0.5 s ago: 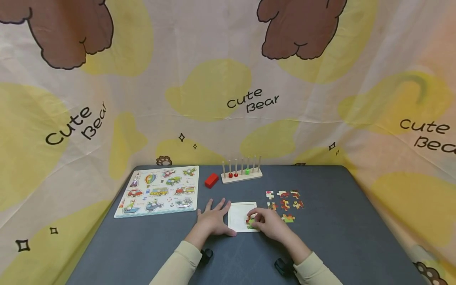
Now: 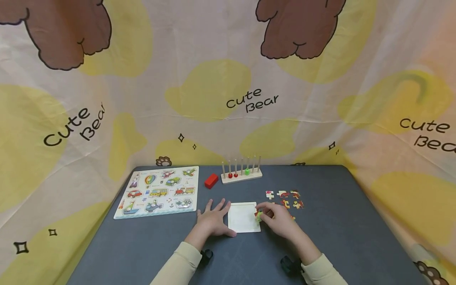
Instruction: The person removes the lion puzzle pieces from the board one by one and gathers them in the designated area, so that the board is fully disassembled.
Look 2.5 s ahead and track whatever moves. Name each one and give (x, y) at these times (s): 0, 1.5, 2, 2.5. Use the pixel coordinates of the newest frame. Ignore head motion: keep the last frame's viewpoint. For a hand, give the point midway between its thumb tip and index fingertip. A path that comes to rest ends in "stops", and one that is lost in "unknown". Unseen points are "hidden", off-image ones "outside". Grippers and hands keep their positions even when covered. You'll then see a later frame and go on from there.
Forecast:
green and yellow jigsaw piece: (259, 216) (296, 209) (302, 211) (303, 216)
right hand: (255, 213) (294, 206) (300, 207) (301, 213)

